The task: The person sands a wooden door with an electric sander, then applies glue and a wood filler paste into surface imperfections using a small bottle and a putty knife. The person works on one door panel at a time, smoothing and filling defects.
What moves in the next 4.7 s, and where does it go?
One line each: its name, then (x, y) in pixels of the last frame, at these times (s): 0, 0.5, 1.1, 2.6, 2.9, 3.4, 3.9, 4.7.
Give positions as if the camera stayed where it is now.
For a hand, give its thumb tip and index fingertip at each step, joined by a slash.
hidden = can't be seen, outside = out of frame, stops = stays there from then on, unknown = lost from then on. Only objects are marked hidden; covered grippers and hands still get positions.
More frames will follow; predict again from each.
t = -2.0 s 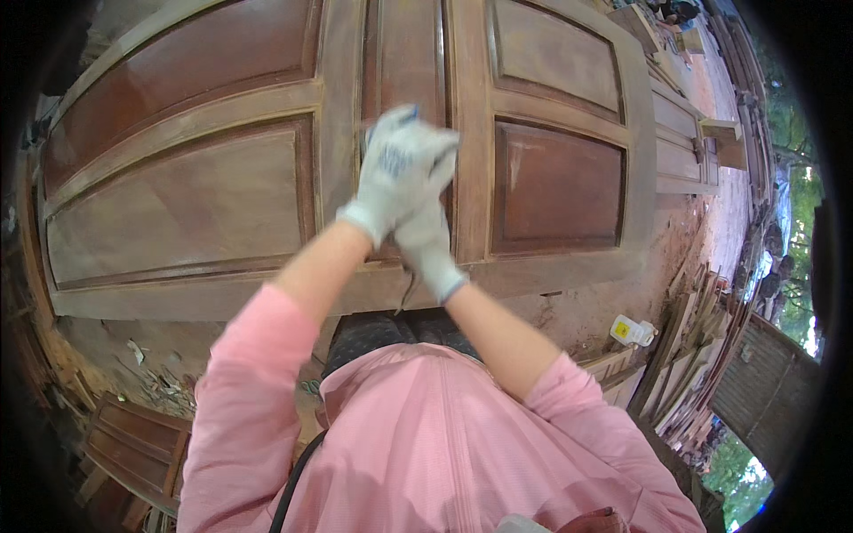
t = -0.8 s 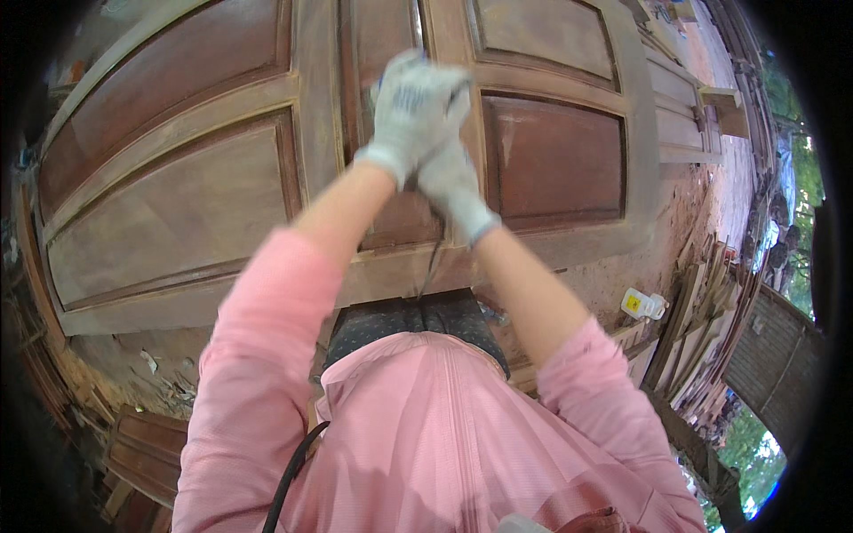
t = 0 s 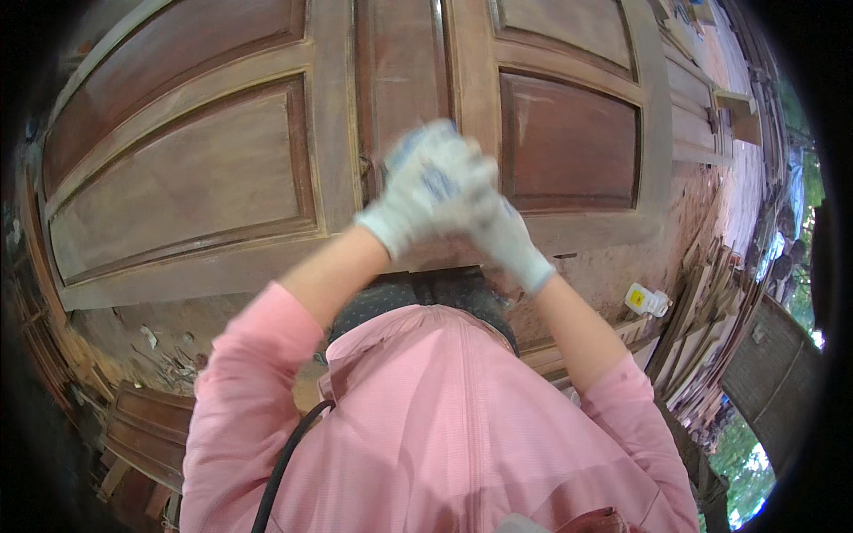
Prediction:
blue-grey electric sander: (429, 173) (426, 235) (459, 225) (471, 232) (414, 190) (402, 16) (399, 91) (400, 4)
left hand: (484, 199)/(480, 175) (482, 258)/(471, 230) (500, 217)/(482, 203) (527, 267)/(522, 252) (462, 168)/(454, 162) outside (450, 59)/(441, 54) outside
right hand: (455, 219)/(463, 195) (470, 257)/(475, 235) (486, 240)/(481, 216) (489, 275)/(487, 254) (412, 225)/(423, 189) (377, 24)/(405, 14) (404, 128)/(390, 98) (392, 14)/outside

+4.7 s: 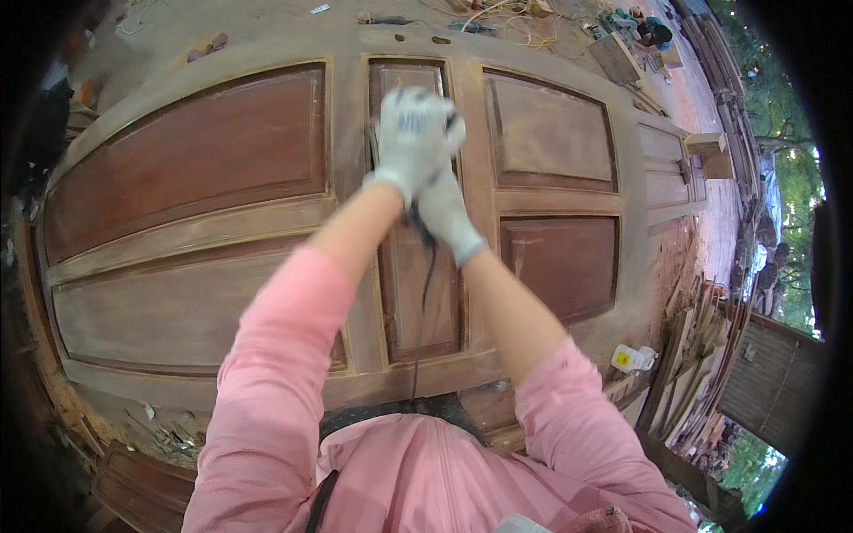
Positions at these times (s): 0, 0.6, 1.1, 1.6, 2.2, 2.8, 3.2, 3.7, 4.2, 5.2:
blue-grey electric sander: (413, 157) (407, 192) (421, 99) (444, 300) (427, 90) (440, 272) (439, 101) (432, 93) (423, 89) (438, 108)
left hand: (459, 125)/(448, 119) (452, 165)/(446, 158) (465, 64)/(453, 62) (500, 319)/(498, 306) (473, 53)/(462, 51) (496, 285)/(498, 270) (481, 67)/(481, 62) (471, 59)/(470, 58) (466, 62)/(464, 60) (479, 79)/(477, 78)
right hand: (406, 168)/(422, 145) (401, 217)/(404, 199) (412, 100)/(420, 83) (448, 337)/(447, 315) (424, 92)/(431, 80) (447, 308)/(456, 276) (448, 104)/(443, 102) (437, 97)/(437, 95) (438, 90)/(431, 86) (459, 94)/(448, 101)

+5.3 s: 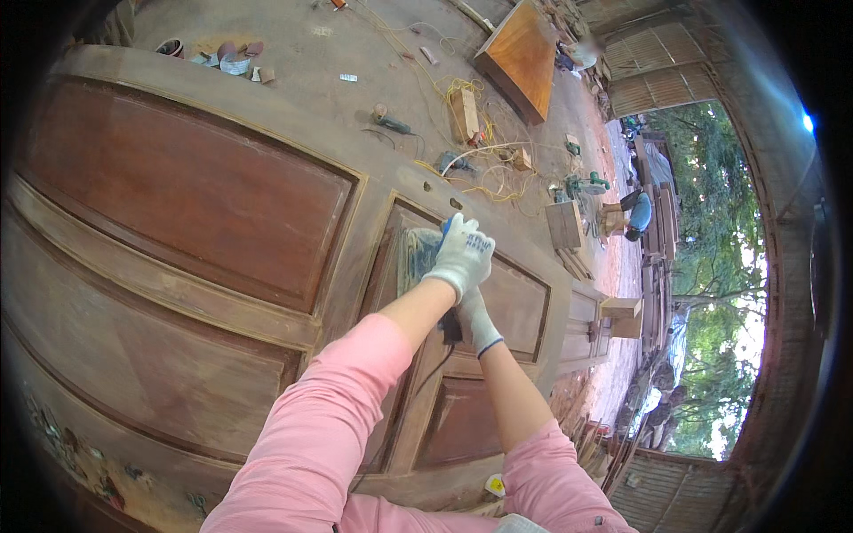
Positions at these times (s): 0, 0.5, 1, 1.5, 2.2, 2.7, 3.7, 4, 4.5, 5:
blue-grey electric sander: (432, 264) (427, 246) (433, 259) (394, 320) (389, 207) (317, 388) (292, 460) (296, 454) (298, 435) (300, 392)
left hand: (482, 257)/(478, 252) (482, 242)/(476, 238) (487, 253)/(481, 252) (454, 332)/(448, 324) (448, 191)/(441, 183) (372, 418)/(376, 408) (334, 490)/(339, 483) (327, 468)/(330, 456) (313, 442)/(290, 397) (313, 397)/(296, 343)
right hand: (455, 261)/(443, 257) (446, 253)/(436, 251) (449, 266)/(440, 262) (409, 335)/(413, 319) (382, 203)/(397, 191) (311, 430)/(317, 406) (290, 486)/(303, 454) (284, 471)/(295, 449) (271, 456)/(322, 432) (269, 414)/(325, 396)

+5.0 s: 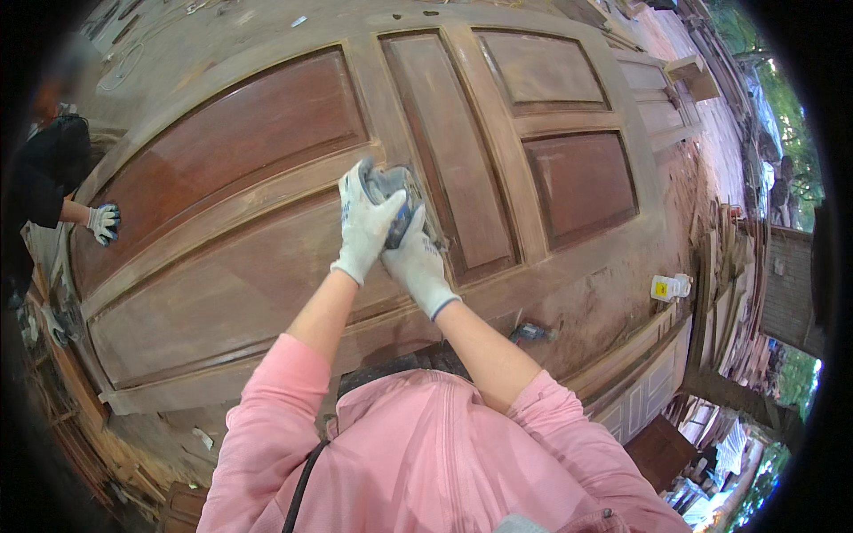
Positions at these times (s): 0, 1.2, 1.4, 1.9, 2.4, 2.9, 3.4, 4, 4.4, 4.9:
blue-grey electric sander: (396, 207) (424, 189) (459, 254) (529, 239) (479, 130) (446, 49) (487, 110) (465, 272) (430, 159) (400, 58)
left hand: (402, 195)/(366, 162) (451, 193)/(424, 153) (484, 254)/(460, 211) (549, 243)/(515, 202) (482, 116)/(455, 90) (445, 26)/(421, 17) (501, 92)/(472, 67) (516, 256)/(500, 226) (473, 133)/(458, 108) (432, 31)/(415, 16)
right hand: (383, 247)/(426, 208) (415, 230)/(435, 201) (445, 282)/(468, 250) (520, 278)/(549, 244) (465, 166)/(501, 134) (429, 65)/(470, 51) (471, 130)/(498, 112) (480, 286)/(472, 267) (443, 160)/(432, 161) (405, 56)/(398, 66)

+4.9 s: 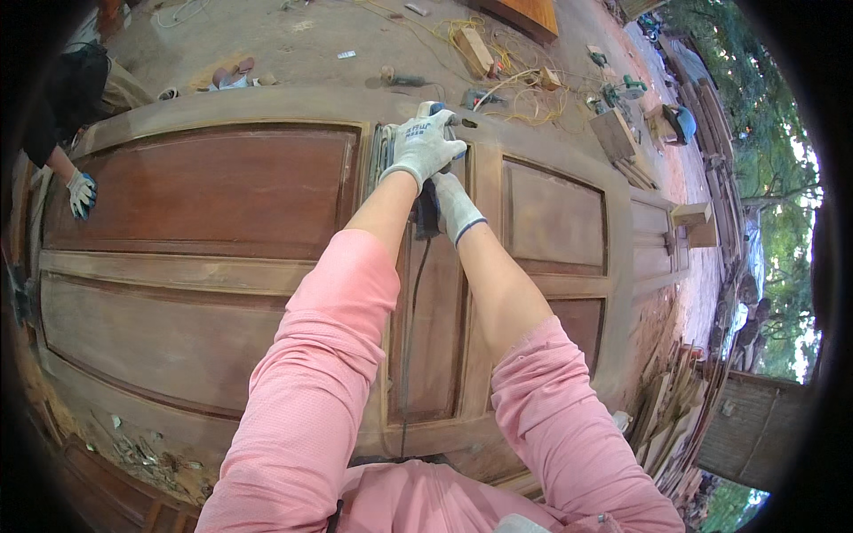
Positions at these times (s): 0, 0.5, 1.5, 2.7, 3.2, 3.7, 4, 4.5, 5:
blue-grey electric sander: (413, 167) (400, 309) (349, 225) (362, 163) (362, 201) (466, 398) (498, 357) (505, 377) (486, 409)
left hand: (459, 151)/(448, 124) (423, 309)/(414, 272) (362, 214)/(343, 167) (388, 143)/(357, 104) (397, 184)/(353, 134) (484, 423)/(470, 372) (518, 378)/(504, 327) (522, 390)/(518, 343) (483, 430)/(509, 391)
right hand: (420, 164)/(409, 172) (380, 332)/(405, 297) (312, 250)/(360, 231) (334, 179)/(364, 165) (349, 222)/(375, 198) (459, 420)/(484, 387) (487, 378)/(500, 349) (486, 394)/(489, 372) (487, 419)/(492, 388)

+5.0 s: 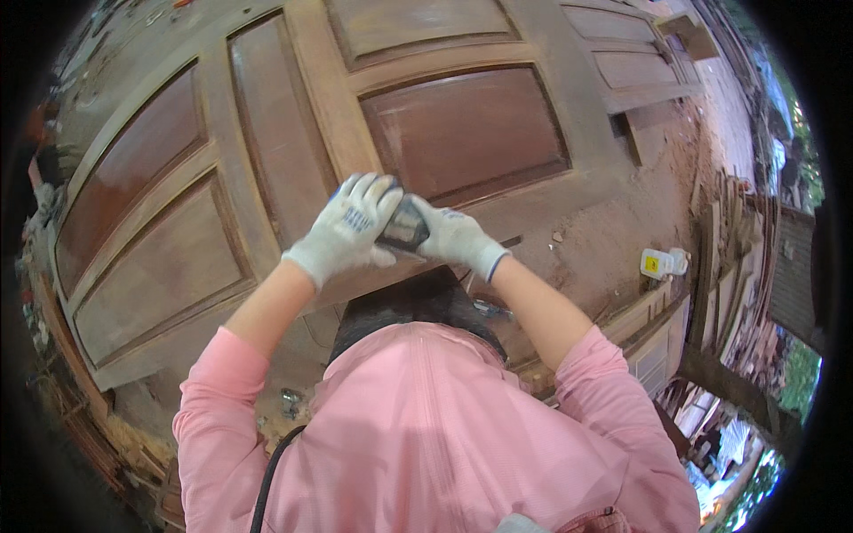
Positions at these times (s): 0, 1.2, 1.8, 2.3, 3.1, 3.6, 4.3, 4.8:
blue-grey electric sander: (396, 224) (523, 177) (537, 191) (539, 213) (482, 212) (476, 207) (453, 176) (521, 153)
left hand: (391, 249)/(396, 184) (539, 189)/(518, 153) (547, 207)/(540, 167) (554, 231)/(545, 189) (506, 214)/(505, 189) (510, 212)/(508, 183) (468, 185)/(460, 156) (558, 161)/(555, 142)
right hand: (416, 241)/(412, 202) (536, 165)/(530, 156) (546, 179)/(544, 172) (552, 209)/(545, 190) (508, 212)/(503, 195) (517, 205)/(510, 187) (470, 175)/(464, 162) (556, 161)/(553, 150)

